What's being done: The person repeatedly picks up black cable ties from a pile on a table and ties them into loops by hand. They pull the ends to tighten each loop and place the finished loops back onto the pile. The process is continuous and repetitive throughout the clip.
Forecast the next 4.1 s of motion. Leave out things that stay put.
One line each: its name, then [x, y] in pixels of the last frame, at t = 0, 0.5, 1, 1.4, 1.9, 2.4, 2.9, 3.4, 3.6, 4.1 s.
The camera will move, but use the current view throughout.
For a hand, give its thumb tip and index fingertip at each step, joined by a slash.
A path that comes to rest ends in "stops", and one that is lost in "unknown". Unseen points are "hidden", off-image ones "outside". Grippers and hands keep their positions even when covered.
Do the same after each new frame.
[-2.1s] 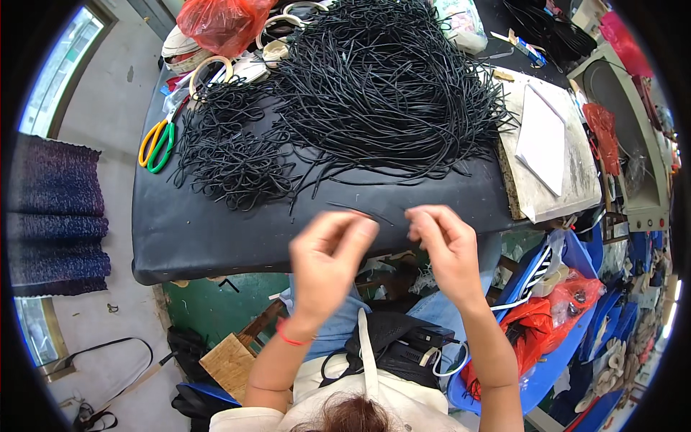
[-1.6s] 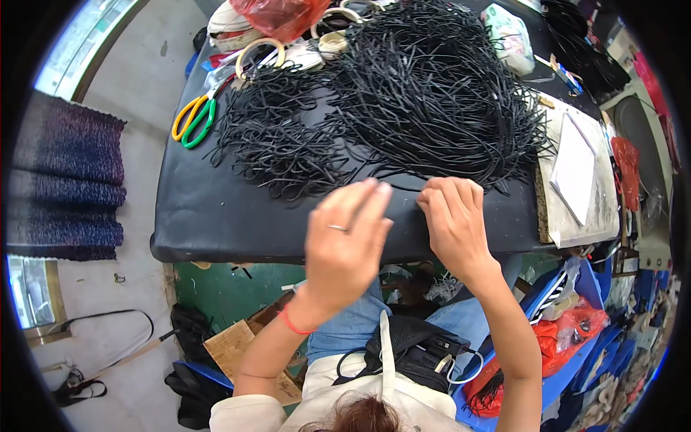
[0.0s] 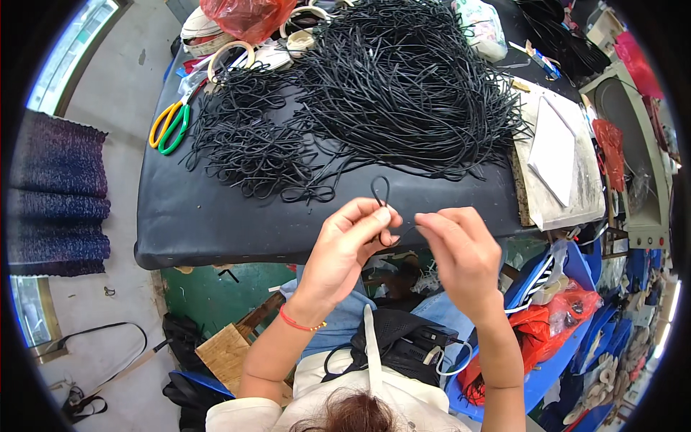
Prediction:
black cord tie: [384, 205] [401, 241] [399, 222] [403, 226] [397, 253] [418, 251] [428, 254] [419, 259] [421, 254] [430, 259]
left hand: [379, 213]/[388, 211] [386, 241]/[385, 239] [390, 234]/[397, 221] [394, 237]/[394, 222] [405, 258]/[396, 236] [415, 261]/[413, 240] [425, 269]/[428, 247] [418, 270]/[403, 241] [417, 260]/[406, 256] [420, 275]/[429, 266]
right hand: [426, 232]/[427, 217] [437, 247]/[433, 233] [414, 258]/[401, 243] [408, 240]/[412, 238] [410, 245]/[412, 244] [426, 222]/[425, 236] [435, 219]/[437, 231] [432, 234]/[429, 250] [431, 234]/[432, 246] [440, 228]/[444, 247]

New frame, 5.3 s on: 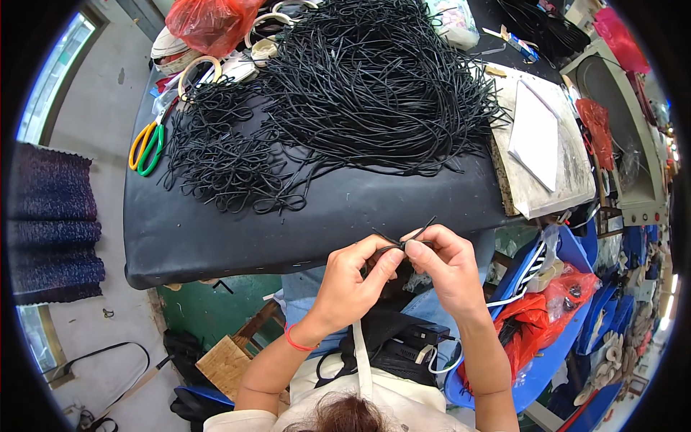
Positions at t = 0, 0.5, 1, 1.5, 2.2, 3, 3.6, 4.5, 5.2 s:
black cord tie: [402, 244] [391, 225] [401, 246] [399, 235] [399, 239] [392, 234] [397, 252] [389, 246] [321, 219]
left hand: [395, 254]/[397, 257] [387, 231]/[397, 216] [396, 243]/[411, 248] [387, 233]/[395, 231] [391, 247]/[394, 250] [385, 239]/[387, 239] [387, 249]/[400, 249] [388, 250]/[394, 241] [330, 225]/[330, 218]
right hand: [412, 243]/[406, 244] [408, 244]/[398, 237] [412, 219]/[394, 232] [419, 229]/[405, 232] [410, 234]/[405, 236] [405, 231]/[397, 229] [409, 225]/[397, 236] [403, 227]/[400, 233] [396, 198]/[397, 197]

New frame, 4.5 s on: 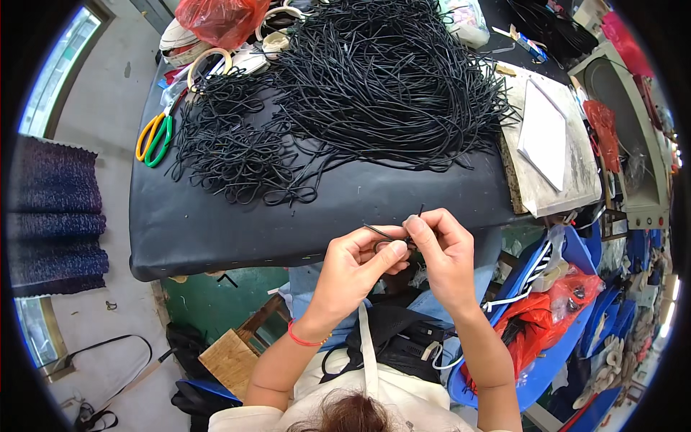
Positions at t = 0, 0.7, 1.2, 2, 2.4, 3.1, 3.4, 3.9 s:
black cord tie: [399, 240] [332, 212] hidden hidden hidden hidden hidden hidden
black cord tie: hidden hidden [381, 204] [378, 202] [379, 212] [393, 225] [389, 226] [396, 223]
left hand: [399, 244]/[404, 235] [341, 218]/[341, 211] [359, 216]/[364, 194] [374, 211]/[388, 203] [369, 218]/[381, 216] [383, 236]/[393, 217] [380, 232]/[387, 216] [384, 234]/[383, 218]
right hand: [413, 221]/[410, 228] [407, 192]/[408, 192] [391, 207]/[395, 199] [397, 225]/[394, 206] [410, 230]/[407, 215] [410, 233]/[405, 223] [398, 256]/[388, 239] [393, 238]/[405, 236]

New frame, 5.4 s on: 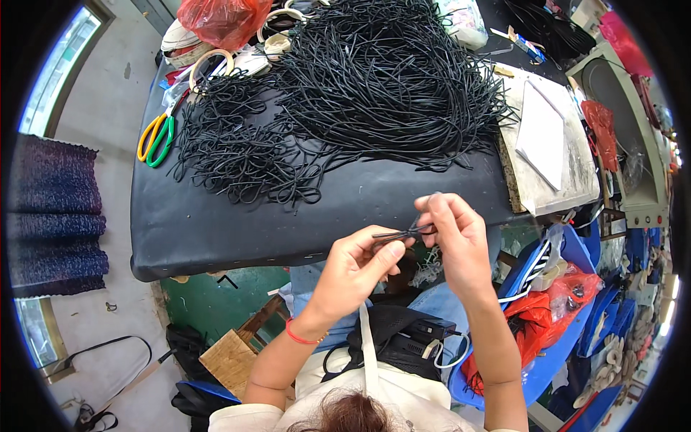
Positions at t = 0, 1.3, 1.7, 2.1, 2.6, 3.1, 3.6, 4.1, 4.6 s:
black cord tie: [411, 232] [406, 241] [410, 252] [412, 252] [403, 233] [395, 228] hidden hidden hidden
black cord tie: hidden hidden hidden hidden hidden hidden hidden [395, 164] [377, 213]
left hand: [402, 249]/[408, 242] [404, 234]/[414, 236] [405, 246]/[411, 254] [403, 248]/[411, 248] [405, 240]/[403, 234] [385, 227]/[391, 222] [268, 177]/[251, 165] [364, 211]/[365, 197] [361, 231]/[363, 215]
right hand: [426, 208]/[421, 216] [428, 225]/[420, 215] [424, 219]/[410, 231] [431, 211]/[410, 226] [417, 223]/[419, 237] [418, 223]/[406, 229] [400, 159]/[400, 152] [404, 168]/[404, 161] [404, 203]/[406, 194]

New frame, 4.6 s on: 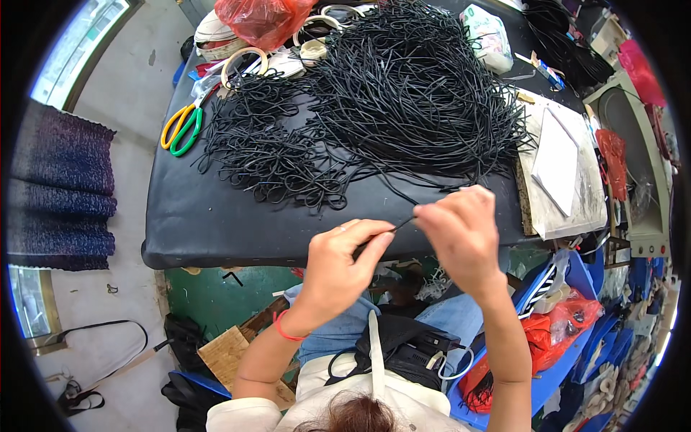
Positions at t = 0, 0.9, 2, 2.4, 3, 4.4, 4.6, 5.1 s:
black cord tie: [402, 225] [397, 216] [407, 236] [410, 232] [407, 257] [424, 246] [420, 246] [417, 232]
left hand: [384, 240]/[387, 225] [383, 221]/[395, 220] [397, 243]/[404, 232] [397, 240]/[399, 227] [412, 265]/[406, 225] [420, 258]/[423, 253] [415, 254]/[420, 254] [412, 231]/[423, 224]
right hand: [427, 218]/[432, 209] [421, 231]/[425, 219] [423, 267]/[413, 249] [415, 258]/[411, 250] [421, 247]/[421, 239] [435, 225]/[432, 234] [429, 251]/[425, 247] [422, 259]/[413, 250]

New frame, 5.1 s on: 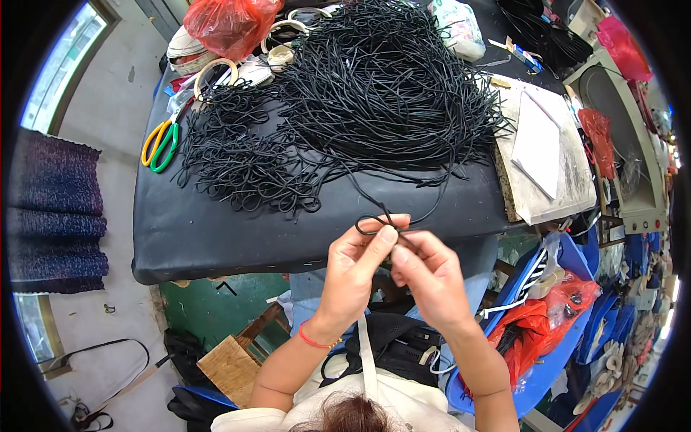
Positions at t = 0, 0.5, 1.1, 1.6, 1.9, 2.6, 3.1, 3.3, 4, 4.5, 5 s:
black cord tie: [391, 228] [414, 258] [400, 234] [408, 249] [396, 240] [346, 219] hidden hidden hidden hidden hidden
black cord tie: [407, 222] [407, 222] [407, 222] [407, 222] [407, 222] [407, 222] [372, 213] [386, 233] [363, 217] [374, 229] [396, 255]
left hand: [385, 228]/[396, 220] [409, 258]/[419, 264] [390, 238]/[397, 228] [401, 254]/[407, 248] [394, 246]/[398, 237] [342, 224]/[343, 223] [347, 216]/[352, 196] [367, 243]/[371, 230] [363, 229]/[374, 223] [365, 234]/[373, 231] [380, 260]/[385, 251]
right hand: [398, 255]/[389, 247] [425, 224]/[409, 243] [428, 230]/[408, 234] [416, 231]/[414, 236] [412, 239]/[404, 243] [397, 225]/[391, 221] [383, 220]/[387, 214] [400, 239]/[404, 227] [392, 241]/[384, 222] [398, 241]/[397, 229] [417, 241]/[411, 232]

